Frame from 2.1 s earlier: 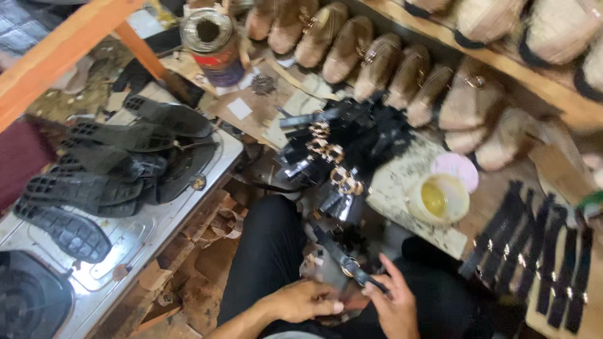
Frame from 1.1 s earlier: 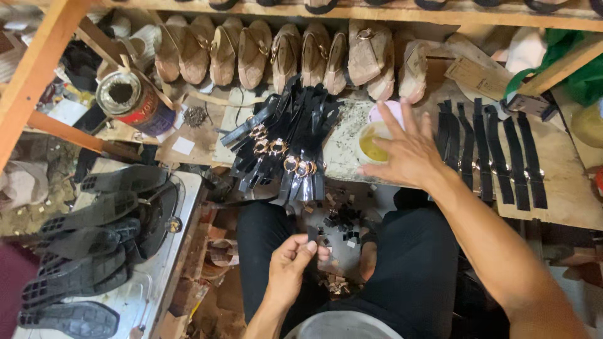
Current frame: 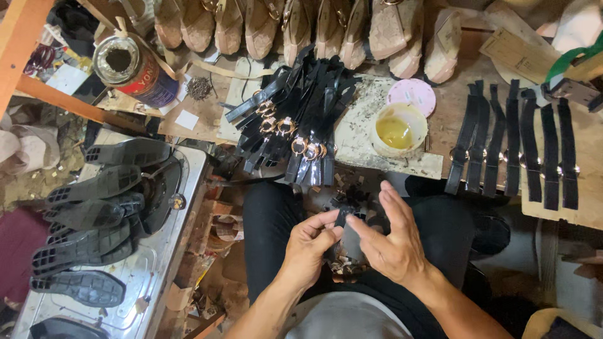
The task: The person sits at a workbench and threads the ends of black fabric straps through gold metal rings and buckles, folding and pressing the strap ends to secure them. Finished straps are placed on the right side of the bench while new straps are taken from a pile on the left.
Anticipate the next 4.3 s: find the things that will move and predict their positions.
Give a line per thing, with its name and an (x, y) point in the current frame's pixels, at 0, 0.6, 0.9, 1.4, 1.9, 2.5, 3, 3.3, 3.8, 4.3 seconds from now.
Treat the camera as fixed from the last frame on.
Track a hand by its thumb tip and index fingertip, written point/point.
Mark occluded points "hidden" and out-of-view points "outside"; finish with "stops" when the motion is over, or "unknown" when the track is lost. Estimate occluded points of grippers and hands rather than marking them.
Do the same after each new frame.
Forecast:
black strap with gold ring: (339, 224) (329, 206) (343, 227) (301, 204) (303, 212) (308, 217) (340, 247) (354, 244) (518, 164) (525, 120)
left hand: (339, 231)/(343, 214) (324, 212)/(327, 195) (351, 262)/(347, 261) (320, 209)/(324, 208) (326, 216)/(331, 218) (330, 226)/(336, 229) (362, 261)/(360, 270) (368, 261)/(367, 268) (334, 263)/(334, 262) (328, 266)/(327, 264)
right hand: (367, 230)/(349, 217) (339, 247)/(351, 210) (351, 235)/(370, 194) (349, 242)/(344, 223) (358, 235)/(339, 226) (369, 234)/(363, 214) (365, 267)/(365, 225) (383, 264)/(385, 226) (557, 169)/(596, 132) (559, 122)/outside

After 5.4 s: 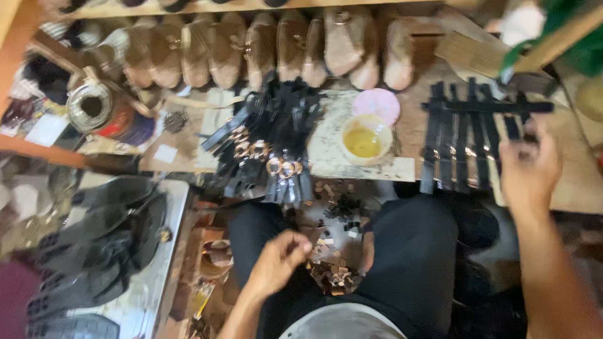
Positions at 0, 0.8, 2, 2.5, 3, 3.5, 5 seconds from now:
black strap with gold ring: hidden (250, 126) (298, 242) (304, 260) (302, 261) (291, 247) (267, 222)
left hand: (310, 246)/(308, 246) (263, 106)/(255, 100) (300, 241)/(305, 228) (308, 246)/(316, 224) (306, 251)/(315, 227) (286, 227)/(290, 209) (285, 228)/(287, 227)
right hand: (503, 145)/(530, 121) (378, 266)/(379, 250) (347, 186)/(353, 177) (332, 234)/(312, 221) (335, 226)/(319, 215) (324, 266)/(319, 228) (338, 221)/(339, 206)

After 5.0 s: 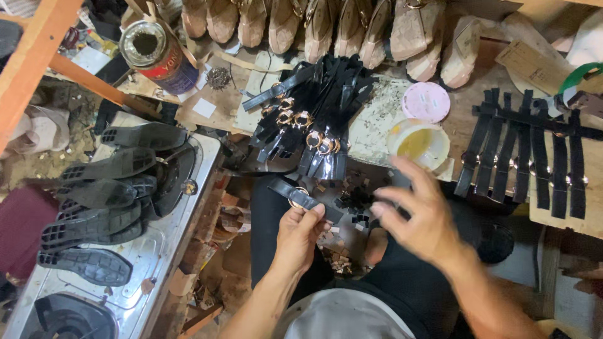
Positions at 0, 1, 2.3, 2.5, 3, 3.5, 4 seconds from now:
black strap with gold ring: (301, 198) (311, 203) (437, 234) (480, 199) (530, 143) (551, 143) (554, 128)
left hand: (319, 208)/(320, 207) (329, 216)/(333, 214) (375, 295)/(381, 275) (362, 277)/(366, 262) (347, 277)/(350, 264) (356, 271)/(356, 260) (327, 211)/(325, 201)
right hand: (378, 210)/(382, 195) (370, 222)/(362, 204) (455, 237)/(449, 207) (511, 200)/(510, 172) (572, 143)/(574, 132) (591, 140)/outside (471, 205)/(481, 193)

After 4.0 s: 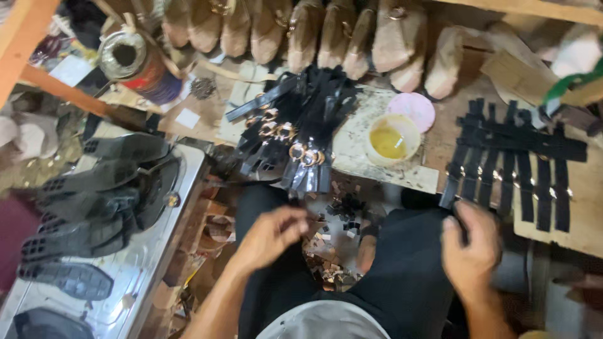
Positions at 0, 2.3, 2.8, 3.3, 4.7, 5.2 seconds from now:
black strap with gold ring: hidden hidden hidden (201, 180) (295, 203) (311, 209)
left hand: (303, 228)/(302, 216) (255, 200)/(255, 188) (276, 194)/(277, 188) (204, 192)/(206, 185) (294, 211)/(298, 201) (314, 215)/(319, 203)

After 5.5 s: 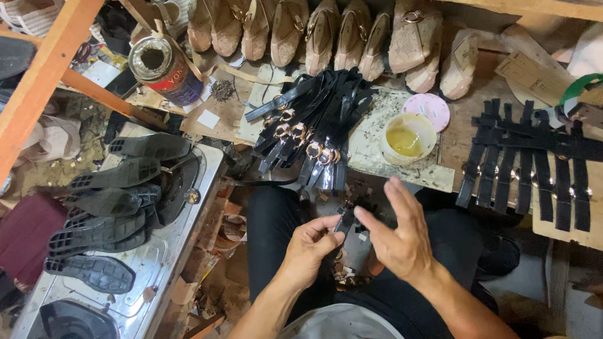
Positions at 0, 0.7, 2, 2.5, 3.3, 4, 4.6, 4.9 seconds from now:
black strap with gold ring: (340, 229) (302, 217) (347, 227) (347, 227) (334, 214) (341, 237) (498, 198) (539, 177)
left hand: (341, 236)/(347, 222) (273, 201)/(271, 195) (361, 209)/(373, 191) (359, 213)/(369, 194) (337, 202)/(342, 181) (331, 203)/(334, 184) (339, 226)/(337, 208) (339, 233)/(337, 214)
right hand: (372, 224)/(355, 211) (358, 247)/(363, 218) (387, 210)/(373, 191) (390, 205)/(375, 193) (372, 233)/(370, 198) (370, 266)/(372, 227) (546, 221)/(577, 177) (584, 184)/outside

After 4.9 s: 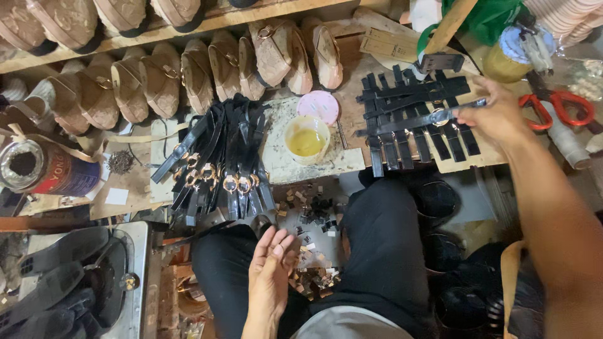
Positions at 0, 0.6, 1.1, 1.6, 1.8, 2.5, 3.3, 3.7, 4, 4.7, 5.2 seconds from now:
black strap with gold ring: (429, 119) (428, 103) stops
black strap with gold ring: (179, 151) (179, 151) (178, 143) (159, 144) (232, 210) (243, 260) (242, 246) (245, 250) (238, 248) (249, 234) (252, 227)
left hand: (278, 247)/(273, 228) (276, 233)/(274, 217) (191, 134)/(183, 123) (152, 142)/(149, 143) (217, 207)/(215, 204) (254, 252)/(249, 246) (259, 236)/(246, 233) (260, 238)/(248, 235) (247, 238)/(237, 235) (224, 234)/(223, 221) (245, 222)/(251, 212)
right hand: (455, 113)/(474, 76) (452, 108)/(473, 77) (368, 225)/(366, 204) (354, 225)/(352, 202) (298, 229)/(300, 186) (288, 168)/(291, 133) (290, 234)/(270, 222) (294, 224)/(271, 221) (293, 229)/(271, 222) (295, 238)/(282, 207) (298, 160)/(300, 141)

